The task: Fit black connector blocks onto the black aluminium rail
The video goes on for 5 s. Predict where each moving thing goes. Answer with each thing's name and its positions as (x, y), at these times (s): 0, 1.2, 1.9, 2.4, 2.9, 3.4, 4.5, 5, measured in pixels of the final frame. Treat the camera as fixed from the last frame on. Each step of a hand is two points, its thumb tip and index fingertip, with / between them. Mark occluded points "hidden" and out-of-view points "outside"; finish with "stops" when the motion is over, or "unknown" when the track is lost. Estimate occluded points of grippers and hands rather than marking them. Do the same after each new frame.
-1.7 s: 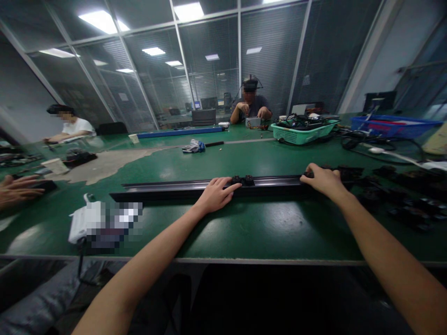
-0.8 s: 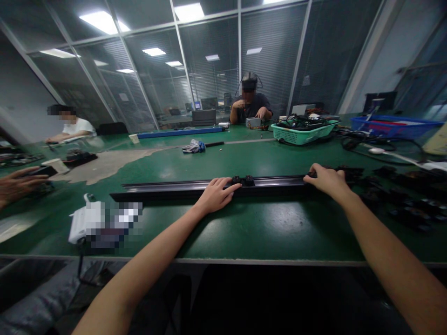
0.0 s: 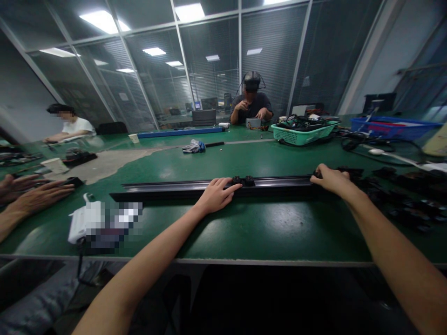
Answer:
black connector block: (319, 173) (321, 174) (325, 173) (326, 173) (328, 174) (329, 174) (336, 174) (341, 173)
right hand: (311, 177)/(316, 175) (312, 177)/(321, 176) (315, 177)/(325, 177) unknown

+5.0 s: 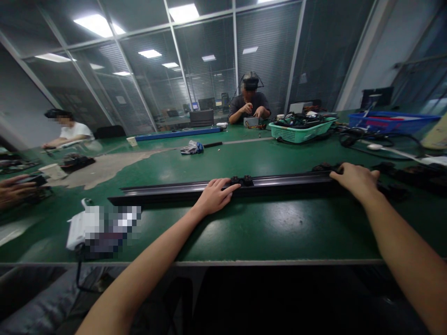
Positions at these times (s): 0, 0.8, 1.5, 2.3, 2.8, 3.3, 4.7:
black connector block: (339, 170) (354, 170) (383, 172) hidden hidden hidden hidden
right hand: (331, 172)/(339, 173) (347, 172)/(355, 174) (380, 175)/(395, 175) (293, 168)/(296, 172) (318, 163)/(325, 171) (349, 172)/(355, 175) (242, 185)/(242, 180)

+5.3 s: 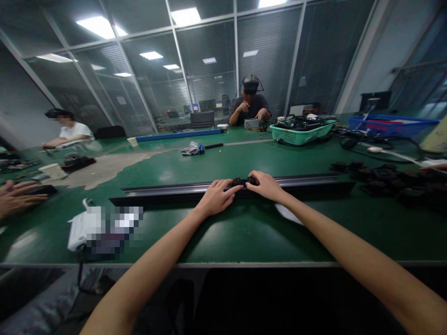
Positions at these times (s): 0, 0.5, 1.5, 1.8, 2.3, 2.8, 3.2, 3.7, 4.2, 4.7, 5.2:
black connector block: (251, 181) (253, 181) (255, 179) (256, 179) (257, 179) (258, 178) (259, 178) (260, 178) stops
right hand: (247, 184)/(249, 181) (248, 184)/(251, 181) (249, 181)/(253, 180) (250, 182)/(253, 181) (250, 181)/(255, 181) (251, 180)/(256, 181) (253, 180)/(257, 181) (254, 180)/(258, 180) (254, 180)/(259, 180) stops

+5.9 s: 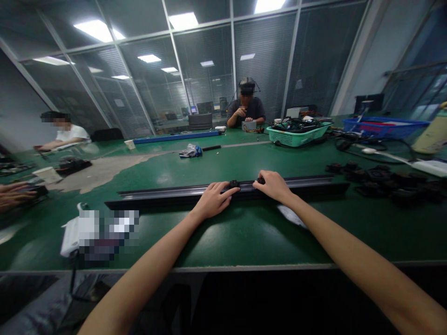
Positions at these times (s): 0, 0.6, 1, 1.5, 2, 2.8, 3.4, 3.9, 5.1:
black connector block: (261, 180) (263, 179) (265, 180) (266, 180) (268, 181) (272, 180) (275, 179) (277, 179) (282, 179)
right hand: (255, 182)/(259, 182) (257, 181)/(262, 181) (259, 181)/(264, 181) (259, 184)/(262, 183) (262, 182)/(265, 181) (266, 182)/(270, 181) (268, 182)/(273, 181) (270, 182)/(275, 181) (275, 183)/(278, 180)

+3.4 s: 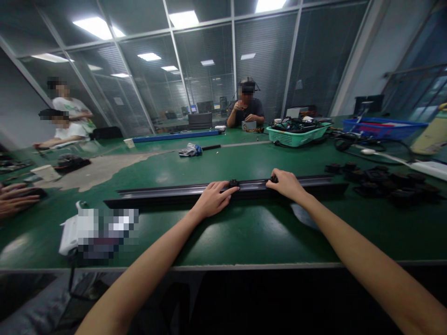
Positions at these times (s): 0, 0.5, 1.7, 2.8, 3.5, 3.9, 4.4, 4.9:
black connector block: (274, 179) (277, 179) (281, 179) (282, 178) (286, 178) (288, 177) (291, 177) (295, 177)
right hand: (267, 182)/(272, 180) (270, 182)/(274, 180) (274, 182)/(277, 180) (276, 182)/(279, 180) (278, 182)/(279, 181) (280, 181)/(283, 181) (283, 181)/(287, 178) (287, 181)/(291, 179)

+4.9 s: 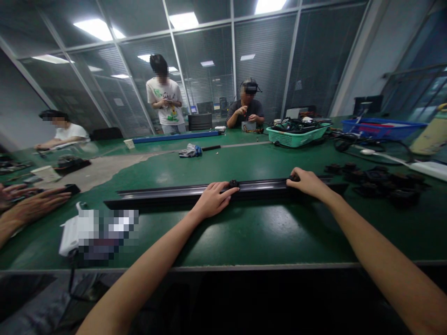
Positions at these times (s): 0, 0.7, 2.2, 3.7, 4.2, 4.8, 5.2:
black connector block: (295, 178) (300, 177) (306, 177) (318, 176) (321, 175) (327, 174) (330, 174)
right hand: (287, 181)/(291, 179) (292, 181)/(296, 179) (298, 181)/(305, 177) (308, 178)/(317, 177) (310, 177)/(318, 177) (317, 177)/(326, 176) (320, 177)/(329, 176)

